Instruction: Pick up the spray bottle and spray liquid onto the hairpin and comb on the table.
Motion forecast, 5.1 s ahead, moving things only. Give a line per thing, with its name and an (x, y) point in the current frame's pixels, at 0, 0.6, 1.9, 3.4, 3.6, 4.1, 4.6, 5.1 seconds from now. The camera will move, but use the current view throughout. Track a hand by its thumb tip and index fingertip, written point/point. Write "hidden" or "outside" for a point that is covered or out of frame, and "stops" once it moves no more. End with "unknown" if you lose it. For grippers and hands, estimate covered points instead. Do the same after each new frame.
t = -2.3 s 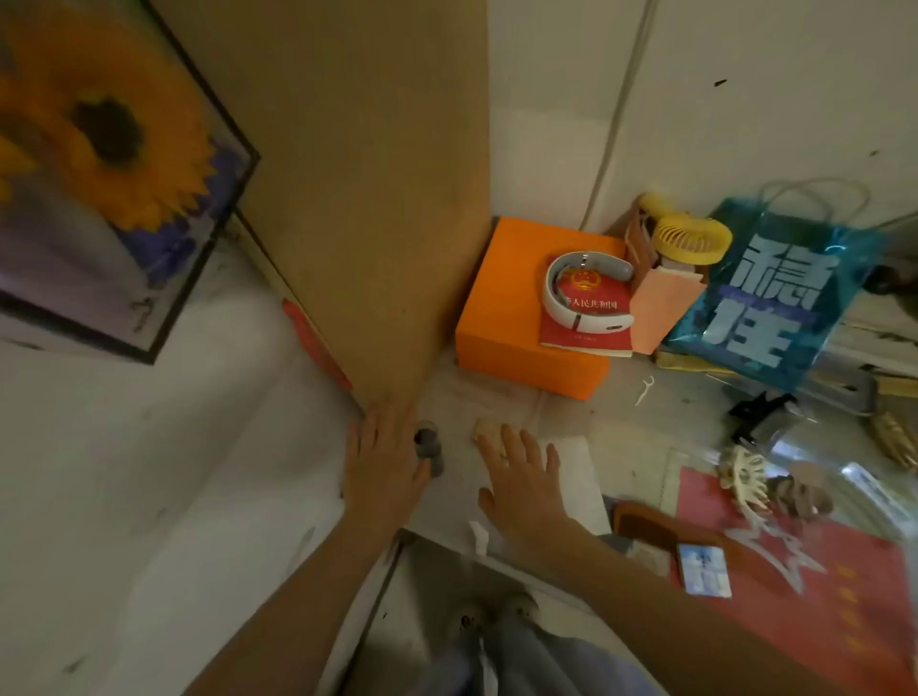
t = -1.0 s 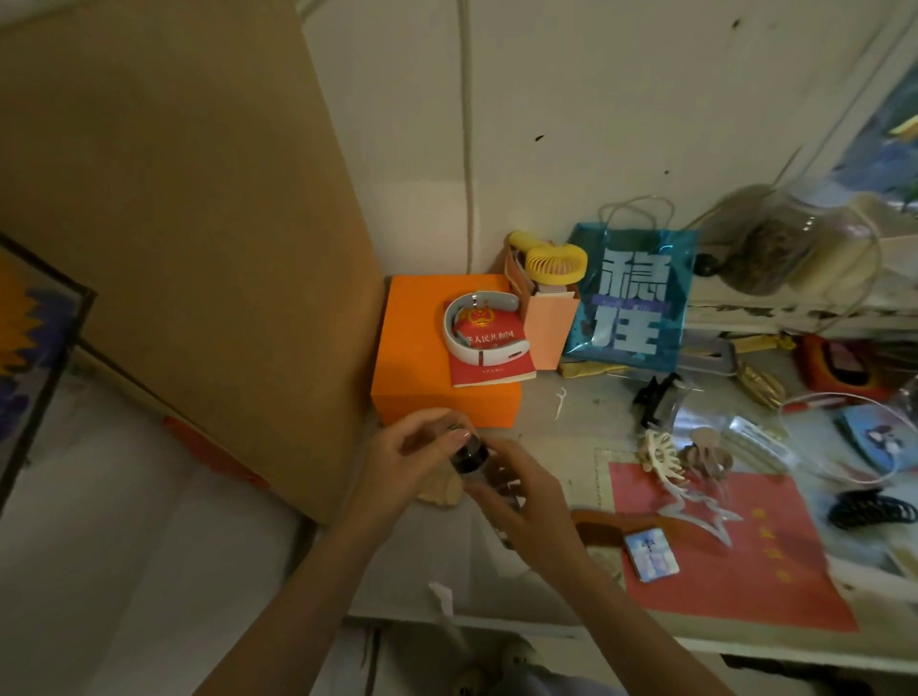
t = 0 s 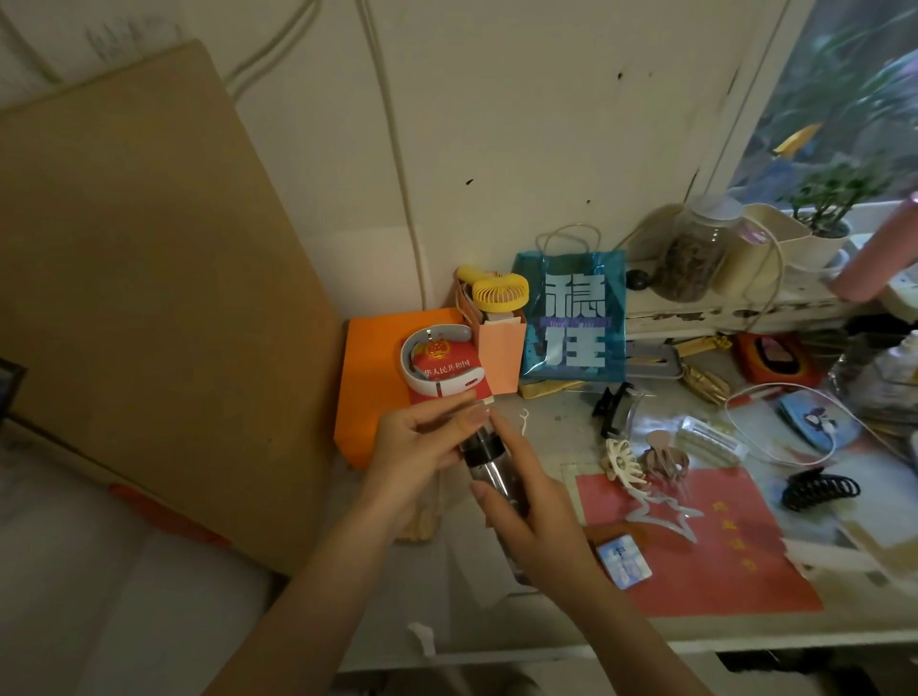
clear spray bottle with black nozzle: (501, 491) (516, 489) (628, 460) (663, 462) (688, 466) (702, 458) (703, 453) (687, 452)
left hand: (481, 412)/(478, 392) (492, 409)/(492, 388) (544, 486)/(528, 461) (576, 454)/(555, 433) (610, 425)/(588, 408) (616, 398)/(603, 397) (609, 399)/(597, 398) (595, 402)/(588, 397)
right hand: (475, 483)/(488, 411) (497, 484)/(509, 407) (614, 458)/(616, 422) (650, 461)/(652, 433) (672, 465)/(676, 440) (686, 457)/(692, 436) (688, 452)/(695, 431) (674, 450)/(677, 424)

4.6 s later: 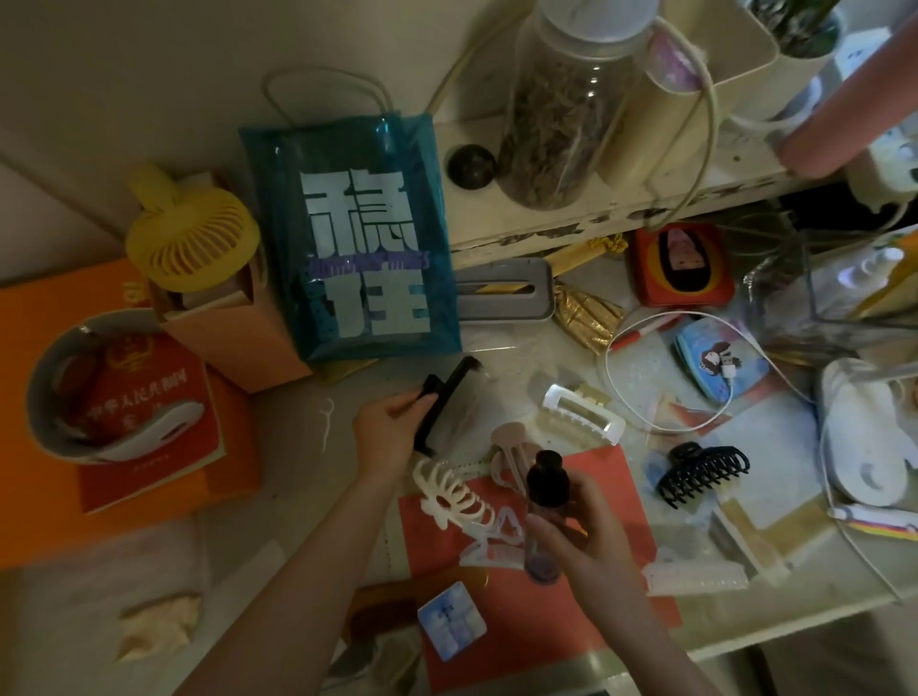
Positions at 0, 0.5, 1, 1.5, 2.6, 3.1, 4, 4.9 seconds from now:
clear spray bottle with black nozzle: (545, 517) (514, 541) (496, 620) outside hidden hidden hidden hidden
black-and-clear rectangular claw clip: (450, 406) (407, 459) (356, 493) (93, 488) hidden hidden hidden hidden
left hand: (431, 396)/(420, 386) (386, 441)/(379, 426) (306, 502)/(291, 441) outside unknown
right hand: (521, 520)/(536, 481) (494, 542)/(502, 493) (456, 599)/(502, 452) unknown

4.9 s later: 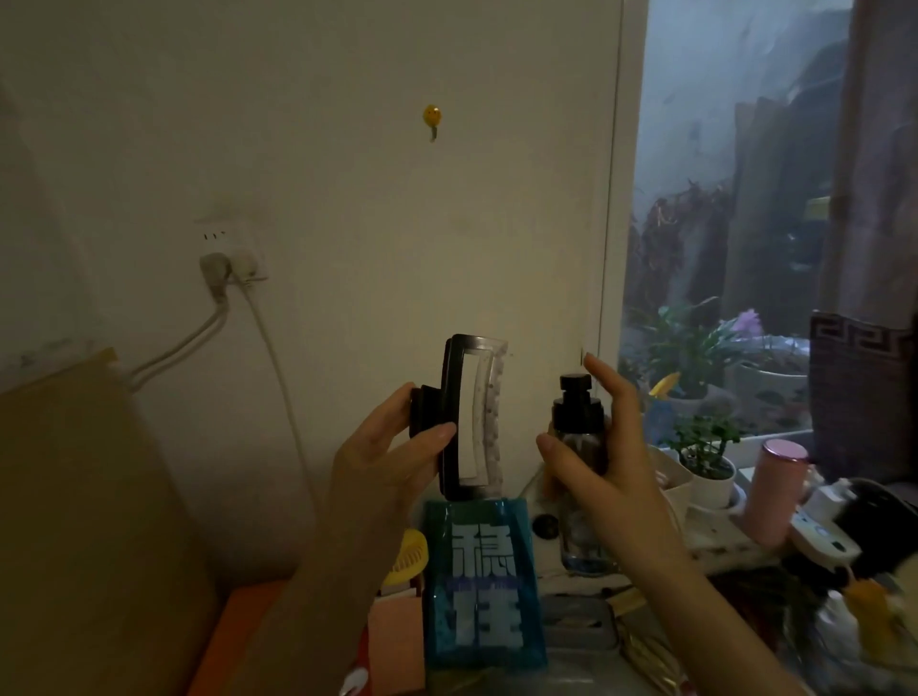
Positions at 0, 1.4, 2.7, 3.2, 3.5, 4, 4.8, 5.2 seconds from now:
clear spray bottle with black nozzle: (582, 474) outside outside outside outside outside outside outside
black-and-clear rectangular claw clip: (468, 416) outside outside outside outside outside outside outside
left hand: (447, 435)/(439, 393) (444, 692)/(441, 664) outside outside outside outside outside outside
right hand: (542, 443)/(579, 360) outside/(509, 642) outside outside outside outside outside outside

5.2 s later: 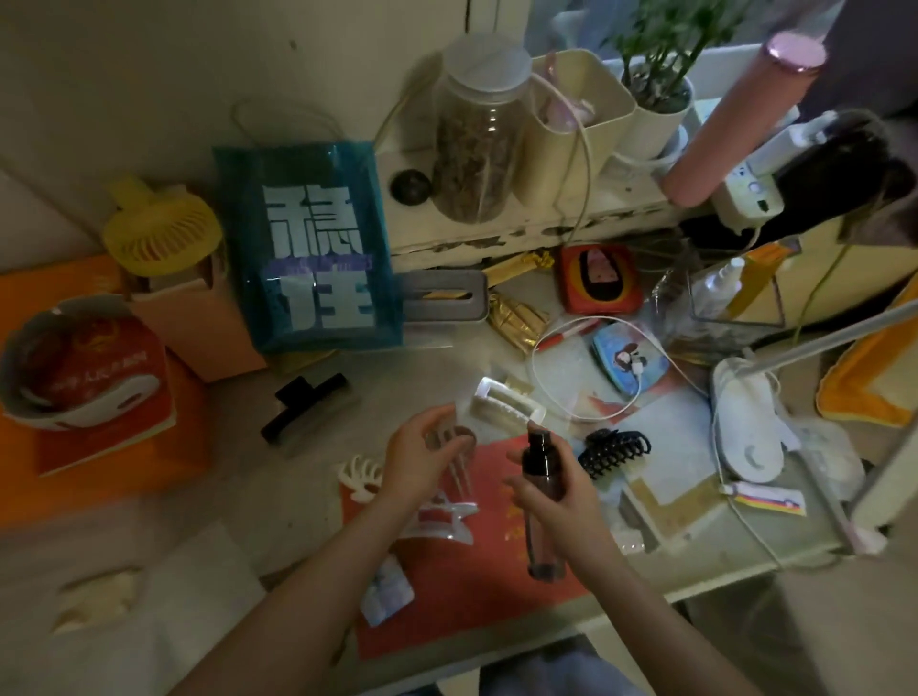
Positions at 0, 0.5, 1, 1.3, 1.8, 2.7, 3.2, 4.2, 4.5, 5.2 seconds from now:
clear spray bottle with black nozzle: (544, 507) (630, 464) (629, 450) (631, 446) (661, 412) outside hidden hidden hidden hidden
translucent white rectangular claw clip: (509, 403) (509, 403) (521, 404) (523, 407) (548, 359) (821, 7) hidden hidden hidden hidden
left hand: (471, 439)/(457, 404) (544, 395)/(527, 364) (534, 384)/(529, 369) (528, 388)/(529, 380) (548, 343)/(545, 340) outside unknown
right hand: (507, 476)/(520, 428) (591, 447)/(592, 401) (592, 434)/(599, 392) (595, 431)/(605, 385) (627, 389)/(638, 347) outside unknown

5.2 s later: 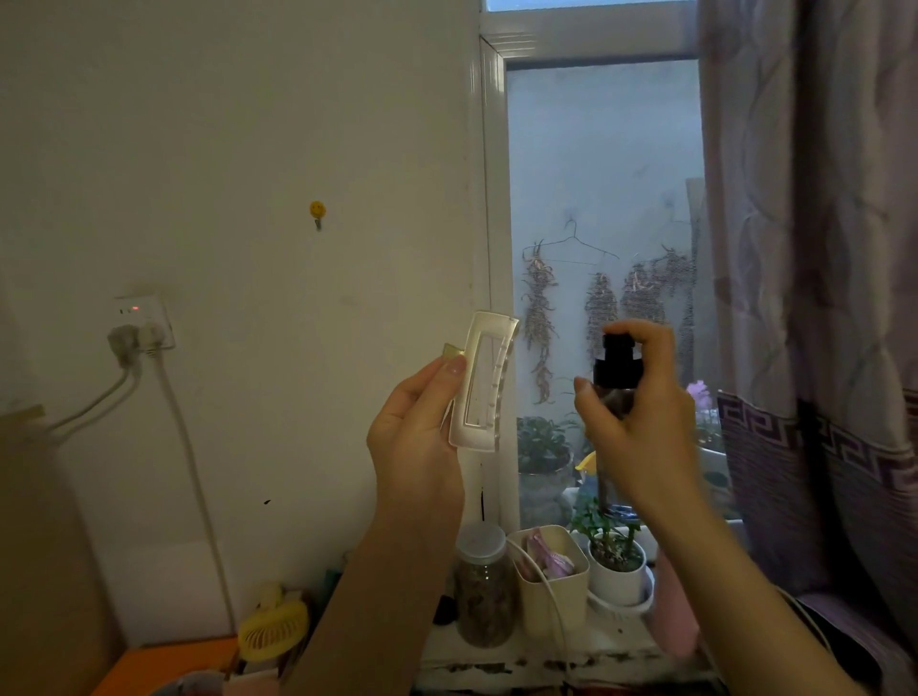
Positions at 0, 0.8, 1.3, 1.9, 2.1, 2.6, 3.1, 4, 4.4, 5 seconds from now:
clear spray bottle with black nozzle: (621, 423) (593, 565) (582, 634) outside outside outside outside outside outside outside
translucent white rectangular claw clip: (483, 380) (511, 497) (500, 584) outside outside outside outside outside outside outside
left hand: (463, 368)/(458, 352) (489, 476)/(492, 468) (489, 564)/(487, 557) outside/(436, 691) outside outside outside outside outside outside
right hand: (574, 378)/(606, 334) (543, 523)/(578, 448) (536, 588)/(560, 514) outside/(502, 651) outside/(477, 692) outside outside outside outside outside

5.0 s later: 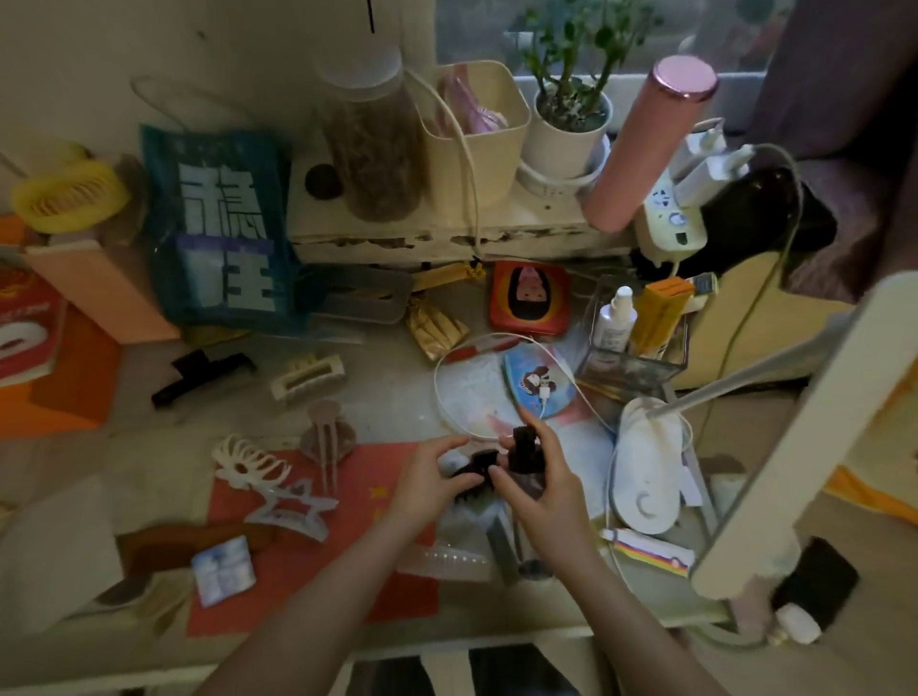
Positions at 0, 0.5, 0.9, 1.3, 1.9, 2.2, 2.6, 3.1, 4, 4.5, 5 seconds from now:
clear spray bottle with black nozzle: (528, 502) (571, 519) (575, 527) (579, 503) (584, 395) (660, 264) hidden hidden hidden hidden hidden
black long-toothed claw clip: (475, 474) (499, 468) (499, 455) (487, 413) (403, 167) hidden hidden hidden hidden hidden hidden
left hand: (482, 476)/(469, 436) (497, 483)/(491, 445) (497, 473)/(485, 443) (486, 425)/(470, 401) (404, 199)/(355, 163) outside unknown
right hand: (490, 471)/(516, 411) (535, 489)/(559, 435) (540, 493)/(567, 441) (538, 462)/(567, 398) (514, 326)/(575, 197) (527, 164)/outside unknown

